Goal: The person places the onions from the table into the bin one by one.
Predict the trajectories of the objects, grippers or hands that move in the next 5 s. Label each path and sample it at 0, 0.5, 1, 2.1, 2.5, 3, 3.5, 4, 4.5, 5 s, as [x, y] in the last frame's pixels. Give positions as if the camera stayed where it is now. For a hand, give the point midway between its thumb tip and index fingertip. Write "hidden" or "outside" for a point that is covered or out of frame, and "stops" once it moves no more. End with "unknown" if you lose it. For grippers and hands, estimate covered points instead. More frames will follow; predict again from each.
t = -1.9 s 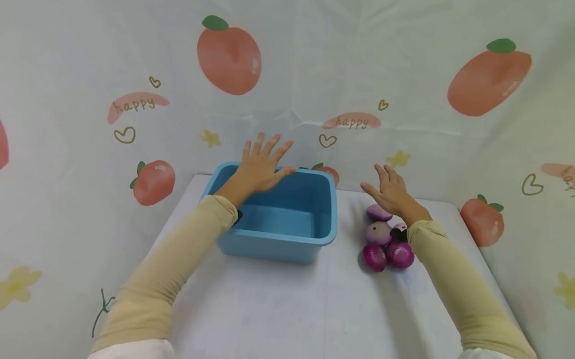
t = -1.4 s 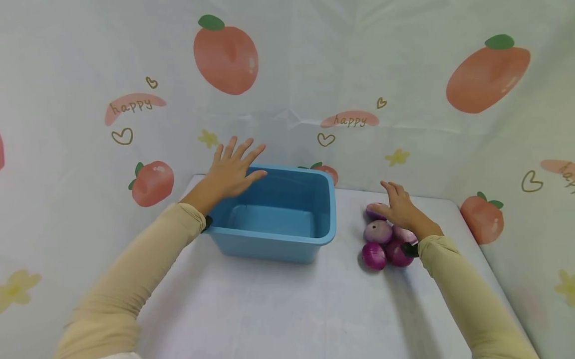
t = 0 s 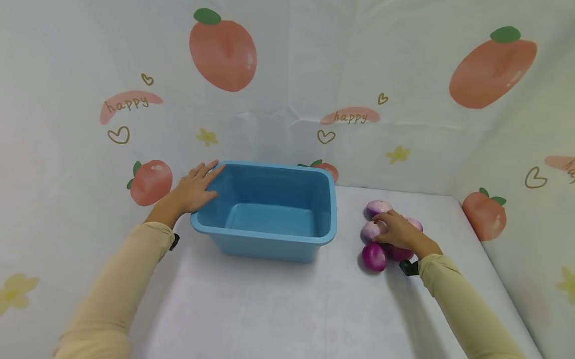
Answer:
purple and white onion: [375, 232] [375, 230] [371, 216] [320, 181] [298, 172] [269, 171] [250, 174] [240, 185] [237, 197] [242, 206]
right hand: [372, 231] [371, 227] [368, 213] [319, 178] [292, 169] [268, 165] [248, 172] [233, 184] [233, 197] [239, 206]

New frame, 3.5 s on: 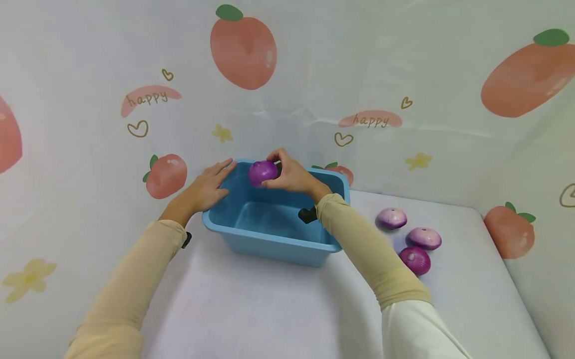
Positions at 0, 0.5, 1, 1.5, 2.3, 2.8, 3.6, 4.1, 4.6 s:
purple and white onion: [264, 175] [253, 184] [250, 197] [254, 206] [252, 214] stops
right hand: [262, 172] [246, 183] [246, 196] [251, 205] [252, 205] [247, 194] [314, 161] [373, 179] [395, 199]

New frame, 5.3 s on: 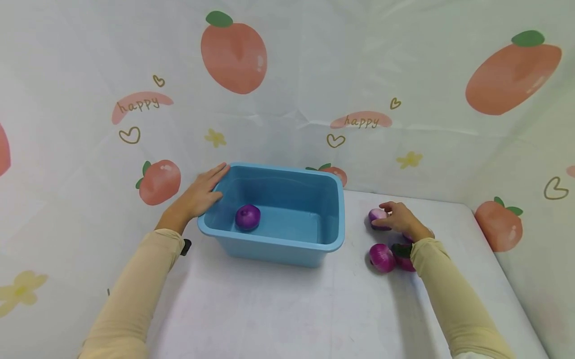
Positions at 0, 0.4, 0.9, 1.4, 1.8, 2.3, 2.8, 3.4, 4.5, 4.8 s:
purple and white onion: [381, 218] [381, 219] [380, 214] [375, 197] [367, 177] [338, 162] [287, 165] [251, 188] [244, 222] [242, 223]
right hand: [376, 215] [375, 218] [375, 213] [368, 196] [371, 177] [336, 161] [284, 164] [247, 187] [239, 221] [238, 222]

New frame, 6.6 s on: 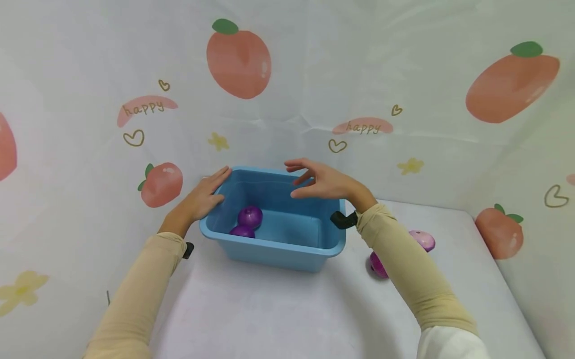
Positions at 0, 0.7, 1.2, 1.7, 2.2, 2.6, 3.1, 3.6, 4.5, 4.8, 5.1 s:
purple and white onion: [420, 241] [420, 241] [420, 241] [420, 241] [420, 241] [418, 240] [419, 238] [419, 221] [373, 190] [345, 180] [319, 175]
right hand: [285, 179] [362, 178] [408, 191] [422, 217] [419, 230] [415, 236] [418, 234] [420, 218] [378, 190] [350, 180] [317, 175]

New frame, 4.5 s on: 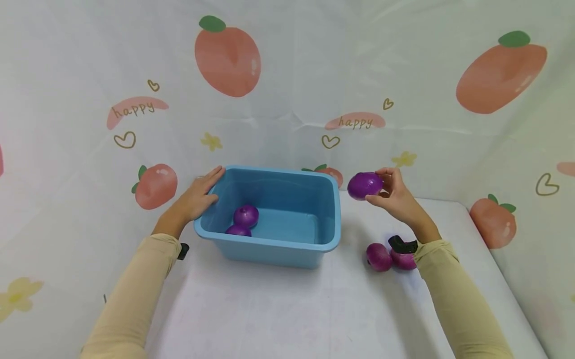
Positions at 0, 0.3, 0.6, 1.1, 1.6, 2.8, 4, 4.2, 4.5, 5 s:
purple and white onion: [366, 185] [337, 176] [311, 172] [277, 175] [255, 183] [253, 222] [262, 238] stops
right hand: [371, 185] [343, 176] [309, 172] [272, 173] [248, 184] [250, 224] [250, 220] [247, 211] [247, 195] [282, 182]

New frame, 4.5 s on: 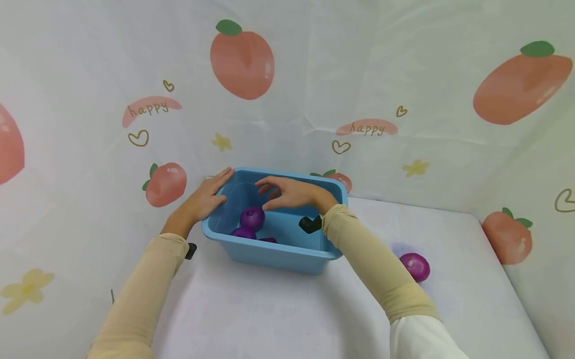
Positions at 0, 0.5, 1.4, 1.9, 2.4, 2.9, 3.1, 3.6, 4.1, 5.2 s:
magenta onion: [414, 267] [414, 267] [414, 267] [414, 267] [415, 267] [416, 257] [408, 248] [384, 224] [345, 204] [286, 186]
right hand: [255, 197] [291, 186] [395, 223] [405, 256] [406, 264] [407, 252] [402, 241] [379, 219] [342, 194] [277, 188]

